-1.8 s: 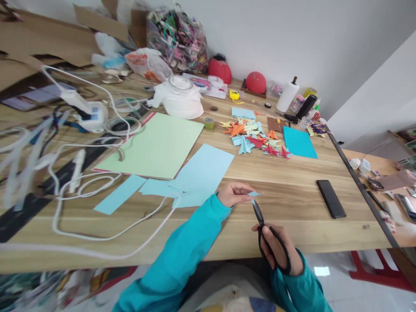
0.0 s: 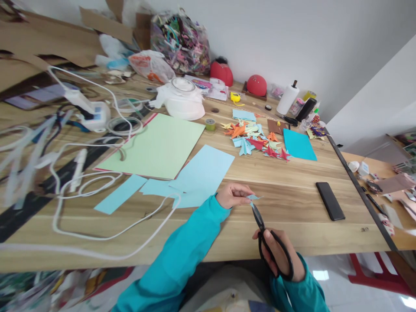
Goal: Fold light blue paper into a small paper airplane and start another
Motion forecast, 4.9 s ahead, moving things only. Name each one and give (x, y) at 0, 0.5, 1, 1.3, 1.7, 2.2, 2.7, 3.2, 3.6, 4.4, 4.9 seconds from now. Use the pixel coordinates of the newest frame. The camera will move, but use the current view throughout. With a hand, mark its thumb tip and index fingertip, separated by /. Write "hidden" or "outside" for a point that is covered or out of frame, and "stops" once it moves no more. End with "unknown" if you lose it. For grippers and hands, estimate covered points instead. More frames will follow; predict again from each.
black scissors: (266, 238) (266, 238) (267, 238) (267, 238) (267, 238) (267, 237) (270, 238) (277, 206) (283, 194) stops
small light blue paper airplane: (252, 198) (252, 199) (252, 199) (252, 199) (252, 200) (253, 200) (248, 193) (246, 189) (245, 185) (250, 185) (250, 186)
left hand: (252, 204)/(254, 196) (252, 204)/(254, 196) (253, 205)/(254, 197) (253, 205)/(254, 197) (252, 205)/(254, 197) (252, 205)/(254, 197) (247, 197)/(249, 188) (242, 191)/(245, 183) (244, 183)/(246, 179) (249, 178)/(247, 188) (248, 177)/(244, 188)
right hand: (264, 229)/(252, 237) (264, 229)/(253, 238) (263, 230)/(253, 240) (263, 229)/(254, 240) (263, 229)/(254, 241) (263, 227)/(254, 240) (267, 229)/(258, 238) (277, 209)/(278, 201) (266, 196)/(264, 189) (254, 183)/(251, 185) (254, 184)/(252, 185)

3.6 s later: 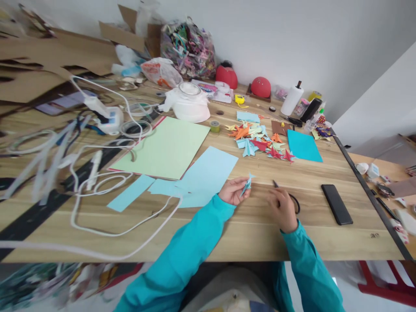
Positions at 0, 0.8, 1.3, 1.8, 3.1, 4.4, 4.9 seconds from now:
left hand: (246, 184)/(248, 180) (251, 178)/(250, 189) (250, 178)/(246, 189) (252, 189)/(245, 188) (254, 190)/(254, 182) (256, 189)/(254, 188) (253, 187)/(252, 189)
right hand: (268, 197)/(267, 190) (257, 184)/(253, 186) (256, 185)/(255, 186) (258, 183)/(257, 184) (254, 187)/(253, 183) (255, 186)/(253, 185) (253, 188)/(253, 189)

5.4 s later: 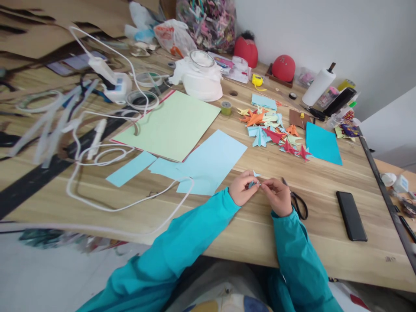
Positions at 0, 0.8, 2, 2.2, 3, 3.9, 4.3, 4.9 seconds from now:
small light blue paper airplane: (253, 182) (252, 186) (250, 189) (249, 189) (254, 189) stops
left hand: (260, 184)/(260, 188) (259, 187)/(258, 193) (258, 188)/(256, 194) (259, 187)/(257, 194) (264, 189)/(260, 195) (263, 192)/(259, 198) stops
right hand: (261, 185)/(260, 187) (263, 188)/(261, 187) (261, 192)/(257, 192) (261, 194)/(256, 194) (264, 187)/(263, 194) (262, 193)/(264, 196) (261, 195)/(262, 198) (262, 193)/(263, 200)

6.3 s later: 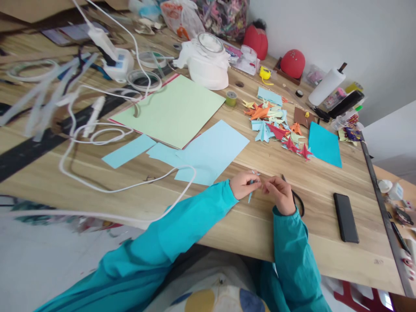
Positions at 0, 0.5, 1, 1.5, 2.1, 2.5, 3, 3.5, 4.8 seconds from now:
right hand: (266, 183)/(264, 188) (263, 183)/(261, 187) (261, 184)/(259, 186) (263, 183)/(259, 184) (262, 187)/(255, 179) (265, 179)/(260, 186) stops

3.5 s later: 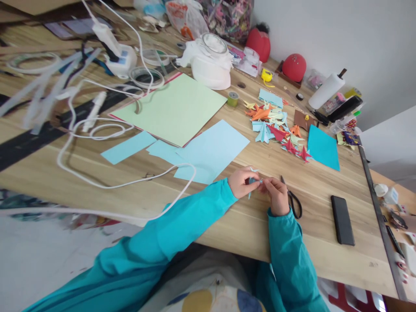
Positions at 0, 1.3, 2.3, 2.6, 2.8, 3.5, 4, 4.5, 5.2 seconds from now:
left hand: (260, 183)/(259, 184) (259, 183)/(257, 187) (258, 184)/(257, 186) (258, 183)/(257, 186) (258, 183)/(258, 186) (259, 183)/(259, 186) (260, 182)/(260, 183) (259, 177)/(260, 177) (258, 176)/(259, 174)
right hand: (264, 180)/(261, 185) (259, 185)/(259, 188) (258, 185)/(257, 189) (258, 185)/(257, 190) (259, 184)/(258, 189) (260, 184)/(258, 189) (261, 184)/(258, 186) (249, 191)/(250, 193) (264, 179)/(262, 184)

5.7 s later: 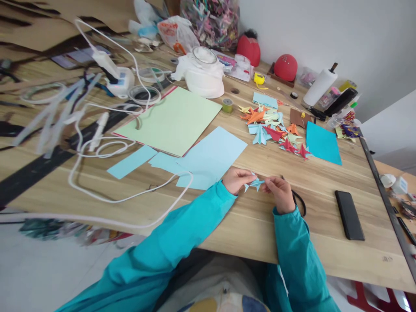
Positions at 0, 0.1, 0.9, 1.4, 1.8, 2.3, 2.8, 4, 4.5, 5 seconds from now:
left hand: (259, 177)/(257, 179) (260, 177)/(256, 180) (261, 183)/(260, 180) (264, 195)/(272, 184) (263, 196)/(273, 180) (262, 196)/(269, 188) (260, 185)/(263, 179) (264, 190)/(258, 185) (262, 184)/(257, 184) (262, 187)/(258, 182)
right hand: (265, 179)/(264, 182) (266, 180)/(264, 182) (268, 179)/(265, 182) (269, 179)/(266, 184) (271, 178)/(269, 183) (269, 179)/(268, 182) (268, 180)/(269, 179) (260, 187)/(257, 188) stops

